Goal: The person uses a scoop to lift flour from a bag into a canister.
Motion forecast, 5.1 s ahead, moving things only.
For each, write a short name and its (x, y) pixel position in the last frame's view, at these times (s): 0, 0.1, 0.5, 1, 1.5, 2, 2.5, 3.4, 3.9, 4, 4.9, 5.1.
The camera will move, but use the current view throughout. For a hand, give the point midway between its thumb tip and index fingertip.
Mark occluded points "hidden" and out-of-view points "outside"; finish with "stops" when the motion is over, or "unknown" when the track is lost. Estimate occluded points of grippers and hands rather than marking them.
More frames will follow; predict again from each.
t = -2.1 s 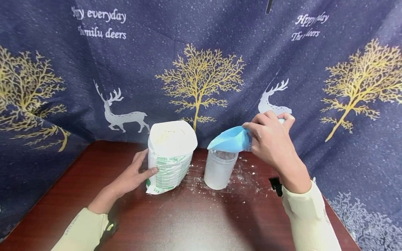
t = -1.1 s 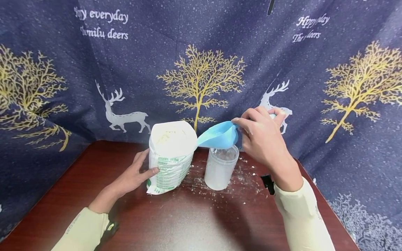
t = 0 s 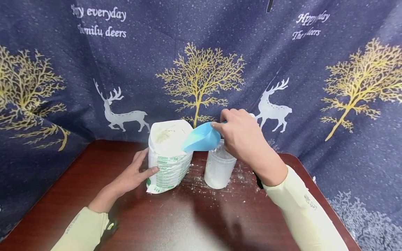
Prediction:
light blue plastic scoop: (207, 137) (206, 138) (202, 140) (195, 141) (189, 143) (185, 143) (182, 144) (181, 142) (179, 142) (179, 141) (175, 141) (175, 141)
right hand: (221, 128) (219, 129) (216, 130) (206, 128) (195, 125) (188, 126) (183, 127) (179, 125) (176, 125) (177, 125) (175, 129) (175, 129)

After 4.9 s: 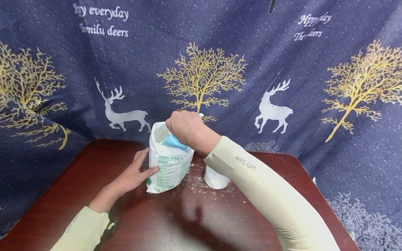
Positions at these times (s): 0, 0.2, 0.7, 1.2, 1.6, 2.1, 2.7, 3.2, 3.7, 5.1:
light blue plastic scoop: (177, 141) (176, 141) (177, 141) (178, 141) (178, 139) (178, 138) (180, 137) (182, 137) (185, 137) (199, 134)
right hand: (176, 129) (176, 129) (186, 135) (187, 134) (188, 133) (188, 134) (189, 132) (193, 133) (196, 133) (213, 129)

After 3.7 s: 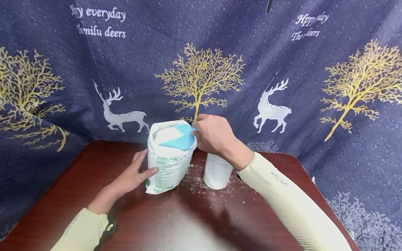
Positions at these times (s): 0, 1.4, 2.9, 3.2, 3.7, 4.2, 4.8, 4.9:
light blue plastic scoop: (183, 137) (198, 134) (228, 140) (235, 141) (244, 144) (249, 146) stops
right hand: (195, 134) (211, 130) (243, 136) (251, 138) (261, 140) (266, 142) stops

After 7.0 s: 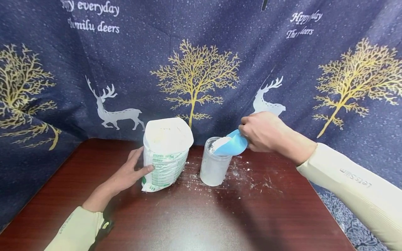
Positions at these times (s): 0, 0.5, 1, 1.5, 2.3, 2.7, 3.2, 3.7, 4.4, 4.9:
light blue plastic scoop: (235, 144) (233, 143) (228, 144) (225, 145) (224, 142) (228, 140) (233, 137) (231, 133) (218, 127) (204, 126)
right hand: (252, 136) (246, 136) (242, 135) (237, 135) (236, 133) (240, 129) (247, 125) (245, 120) (231, 114) (216, 113)

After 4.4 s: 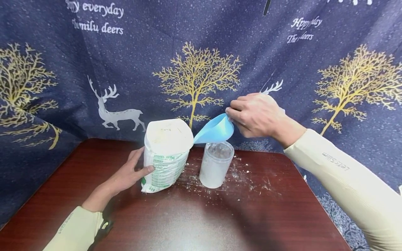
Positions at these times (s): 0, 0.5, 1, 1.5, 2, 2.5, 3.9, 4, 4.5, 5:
light blue plastic scoop: (220, 129) (206, 127) (196, 132) (194, 132) (190, 136) (183, 139) (172, 139) stops
right hand: (232, 116) (217, 115) (206, 120) (209, 121) (206, 125) (194, 125) (178, 130) stops

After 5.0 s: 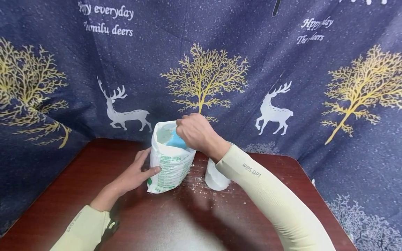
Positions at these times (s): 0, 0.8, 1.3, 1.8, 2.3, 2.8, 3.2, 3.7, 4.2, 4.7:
light blue plastic scoop: (178, 139) (178, 139) (178, 138) (180, 138) (182, 139) (184, 138) (184, 138) (185, 138) (187, 138) (189, 139)
right hand: (185, 133) (185, 133) (187, 134) (186, 135) (193, 136) (197, 136) (195, 135) (197, 136) stops

